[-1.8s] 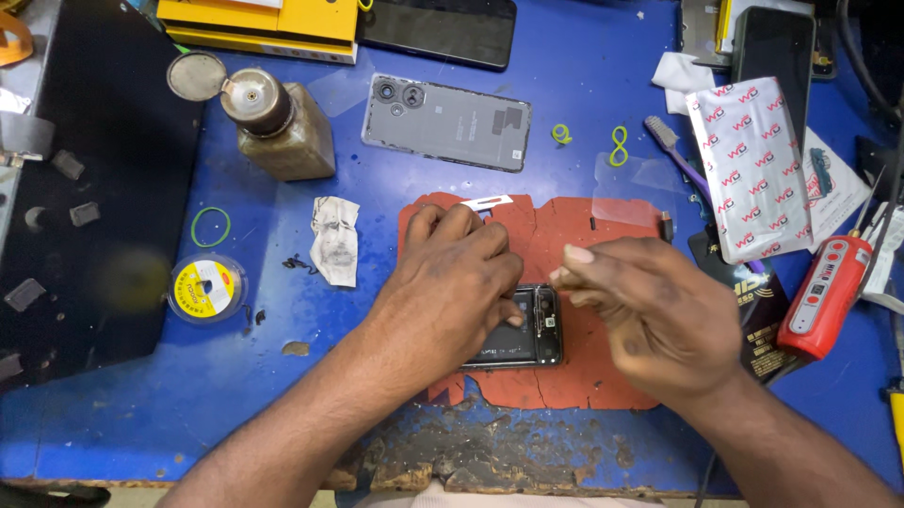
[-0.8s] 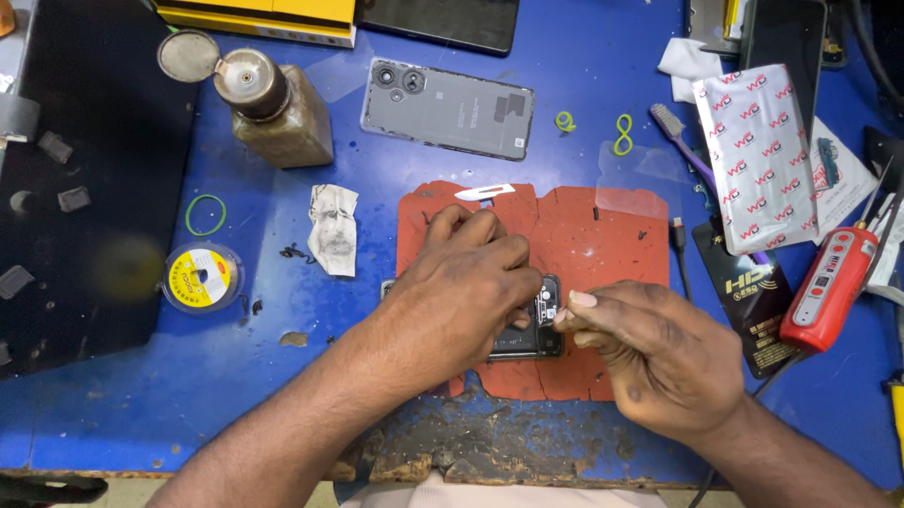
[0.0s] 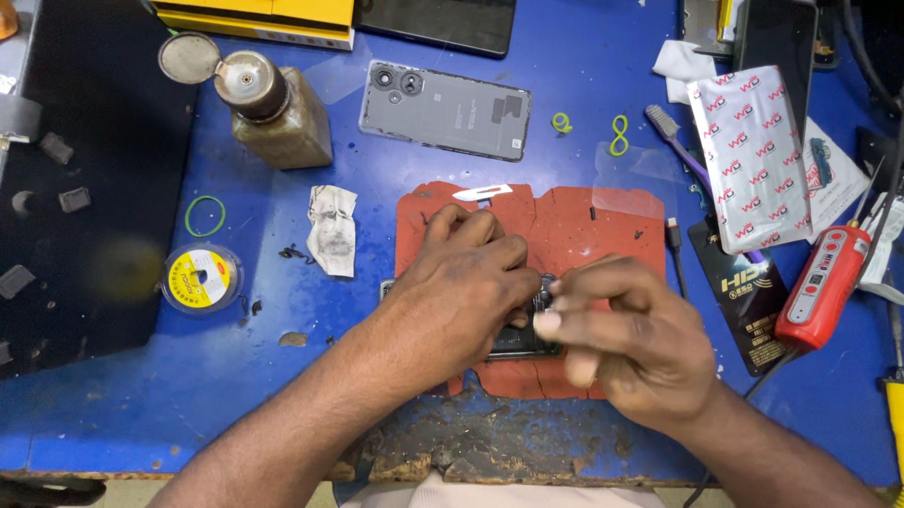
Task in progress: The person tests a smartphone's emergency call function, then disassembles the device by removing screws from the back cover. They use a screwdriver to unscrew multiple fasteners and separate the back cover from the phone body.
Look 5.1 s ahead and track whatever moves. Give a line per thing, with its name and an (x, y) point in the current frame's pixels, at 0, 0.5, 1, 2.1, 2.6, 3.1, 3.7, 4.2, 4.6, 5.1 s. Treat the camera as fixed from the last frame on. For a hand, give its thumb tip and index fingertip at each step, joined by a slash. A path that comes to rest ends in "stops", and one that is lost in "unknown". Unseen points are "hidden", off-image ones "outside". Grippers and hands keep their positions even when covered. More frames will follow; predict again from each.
yellow precision screwdriver: (559, 325) (559, 328) (560, 321) (581, 320) (580, 331) (572, 324) (571, 321) (614, 314) (570, 309) (565, 308)
left hand: (510, 307)/(521, 296) (509, 307)/(524, 297) (504, 304)/(526, 294) (502, 317)/(510, 306) (493, 318)/(510, 306) (498, 317)/(512, 305) (496, 311)/(512, 303) (508, 308)/(530, 297) (456, 224)/(478, 222) (464, 91)/(459, 92)
right hand: (571, 344)/(556, 322) (603, 341)/(554, 330) (582, 329)/(546, 315) (606, 321)/(598, 292) (578, 348)/(571, 337) (611, 336)/(570, 325) (598, 329)/(578, 321) (622, 306)/(637, 279) (570, 328)/(562, 310) (600, 319)/(550, 304)

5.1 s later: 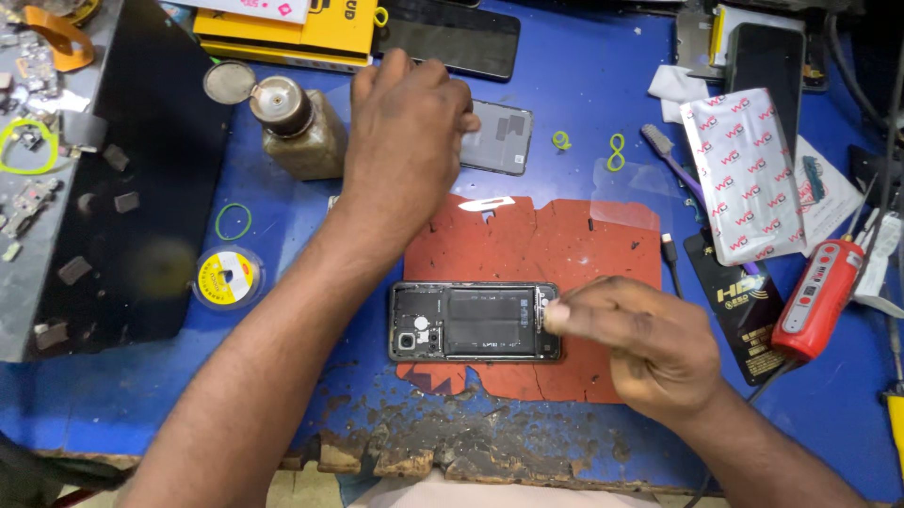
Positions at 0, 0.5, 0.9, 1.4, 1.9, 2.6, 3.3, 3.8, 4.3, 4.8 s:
yellow precision screwdriver: (562, 313) (569, 314) (563, 314) (562, 311) (560, 312) (572, 310) (574, 358) (573, 356) (575, 374) (577, 366)
left hand: (471, 112)/(465, 114) (467, 203)/(484, 205) (482, 106)/(458, 116) (470, 115)/(463, 121) (490, 74)/(453, 109) (518, 332)/(529, 311) (461, 171)/(485, 163) (477, 136)/(466, 131) (456, 121)/(473, 114) (520, 381)/(532, 293)
right hand: (597, 326)/(547, 308) (594, 326)/(561, 313) (574, 338)/(566, 316) (567, 328)/(554, 306) (556, 342)/(559, 313) (573, 329)/(574, 292) (596, 365)/(579, 333) (599, 359)/(574, 336) (548, 403)/(540, 392) (589, 371)/(567, 359)

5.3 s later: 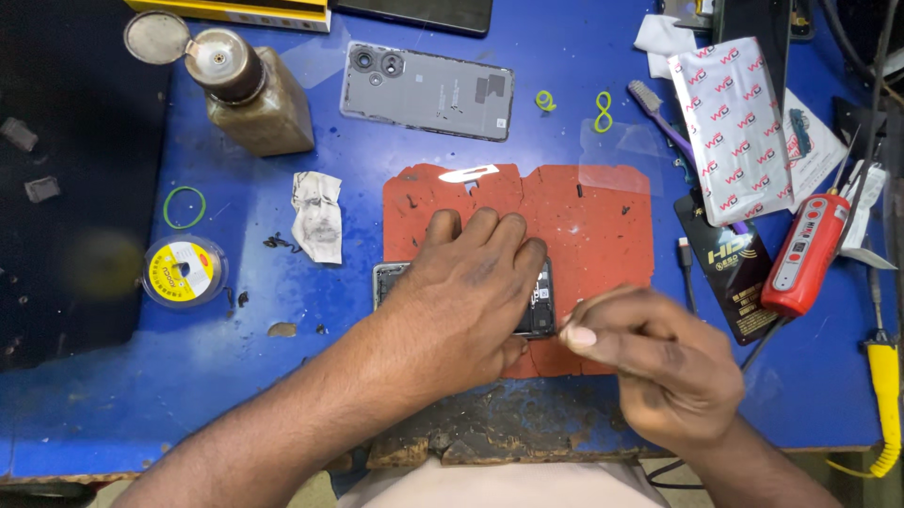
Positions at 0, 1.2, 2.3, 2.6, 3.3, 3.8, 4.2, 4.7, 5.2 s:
left hand: (511, 351)/(512, 274) (508, 319)/(526, 279) (509, 321)/(526, 284) (515, 321)/(528, 276) (517, 327)/(518, 270) (513, 326)/(519, 270) (531, 349)/(534, 301) (511, 201)/(485, 188) (458, 94)/(449, 93)
right hand: (613, 341)/(585, 333) (589, 341)/(598, 309) (586, 340)/(591, 311) (545, 365)/(552, 364) (567, 342)/(565, 331) (591, 339)/(565, 328) (603, 334)/(613, 311) (594, 339)/(602, 307) (590, 337)/(600, 305)

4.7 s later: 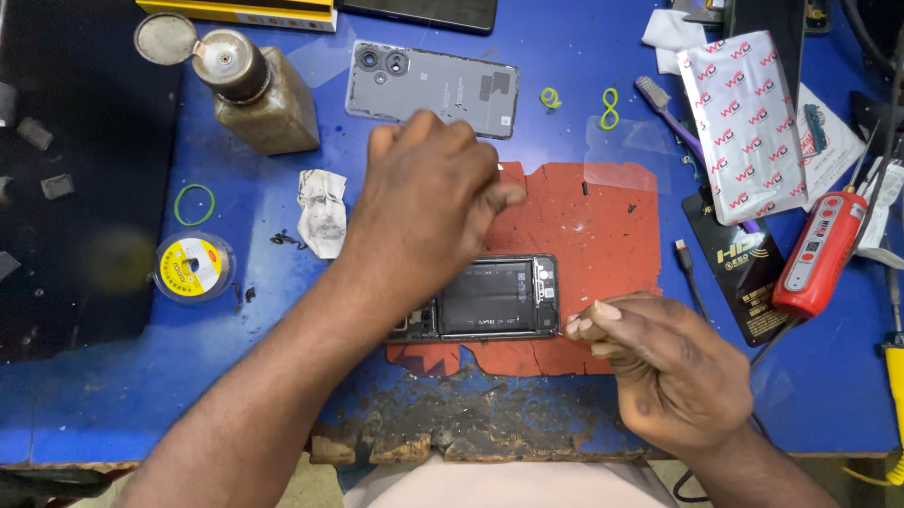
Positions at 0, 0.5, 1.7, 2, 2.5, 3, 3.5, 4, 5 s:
yellow precision screwdriver: (582, 330) (582, 327) (667, 336) (693, 338) (695, 335) (592, 331) (581, 350) (574, 341) (655, 332)
left hand: (515, 198)/(489, 185) (462, 92)/(454, 90) (542, 344)/(544, 321) (554, 341)/(547, 320) (554, 343)/(547, 322) (513, 289)/(516, 278) (516, 302)/(513, 298) (520, 308)/(517, 296) (545, 334)/(546, 318)
right hand: (599, 337)/(605, 305) (594, 336)/(603, 303) (657, 337)/(702, 308) (681, 340)/(736, 312) (682, 342)/(742, 309) (602, 337)/(617, 313) (587, 355)/(576, 359) (585, 341)/(573, 334) (644, 335)/(690, 307)

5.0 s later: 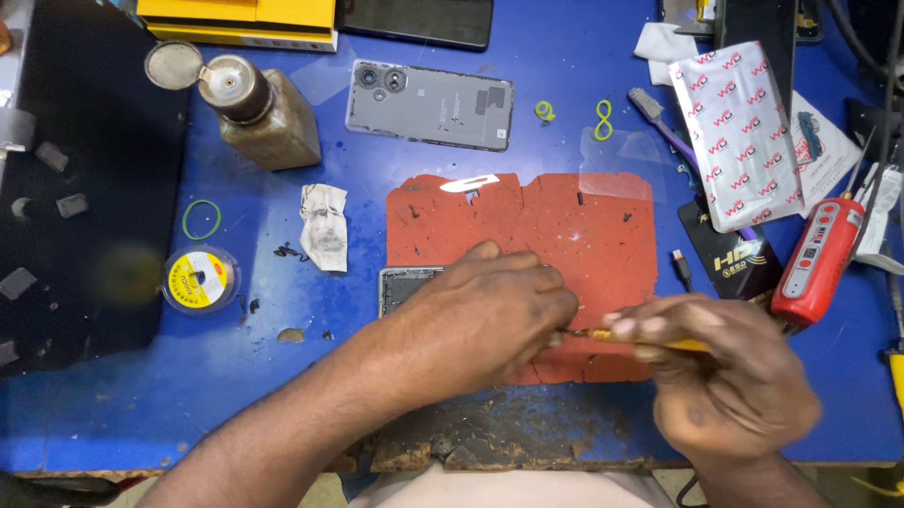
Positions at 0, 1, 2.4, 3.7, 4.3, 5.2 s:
yellow precision screwdriver: (650, 340) (520, 170) (736, 193) (618, 338) (581, 338) (542, 343)
opened black smartphone body: (469, 308) (466, 307) (466, 307) (550, 304) stops
left hand: (543, 343)/(544, 326) (451, 179)/(451, 177) (439, 99)/(444, 96) (512, 356)/(523, 241) (471, 359)/(473, 252) (478, 359)/(473, 256)
right hand: (641, 343)/(683, 315) (525, 176)/(521, 154) (751, 194)/(814, 170) (617, 346)/(637, 308) (574, 344)/(590, 302) (580, 353)/(555, 346)

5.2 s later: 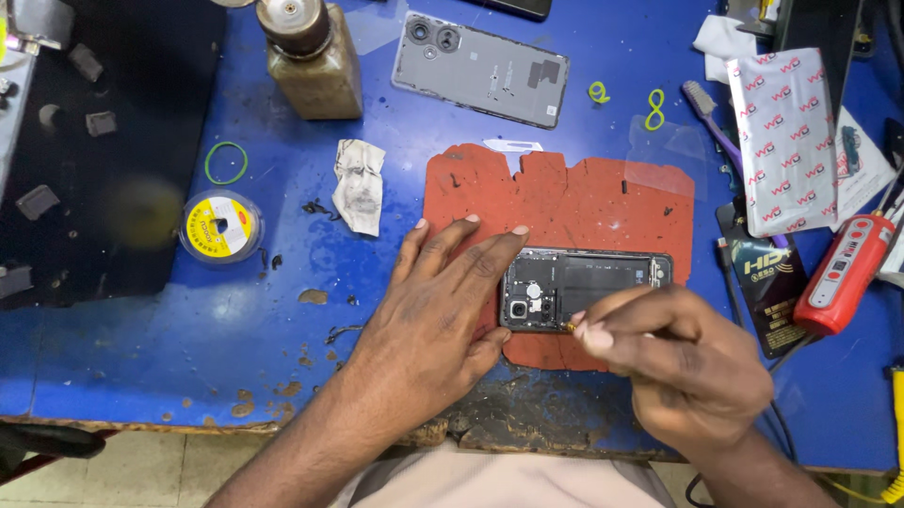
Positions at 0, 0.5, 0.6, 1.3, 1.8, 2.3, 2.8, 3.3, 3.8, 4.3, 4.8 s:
yellow precision screwdriver: (579, 329) (580, 325) (582, 322) (575, 328) (574, 329) (596, 335) (561, 325) (547, 328) (553, 327) (550, 333) (559, 330)
left hand: (503, 340)/(514, 234) (501, 340)/(515, 234) (500, 339)/(514, 234) (459, 315)/(502, 230) (481, 310)/(508, 271) (527, 349)/(534, 308) (487, 326)/(488, 306) (494, 327)/(497, 305) stops
right hand: (613, 343)/(599, 333) (609, 326)/(591, 319) (589, 339)/(595, 301) (596, 333)/(589, 323) (595, 335)/(585, 319) (619, 341)/(641, 318) (576, 333)/(591, 305) (571, 346)/(552, 336) (569, 337)/(564, 315) (577, 339)/(556, 324) (594, 336)/(576, 308)

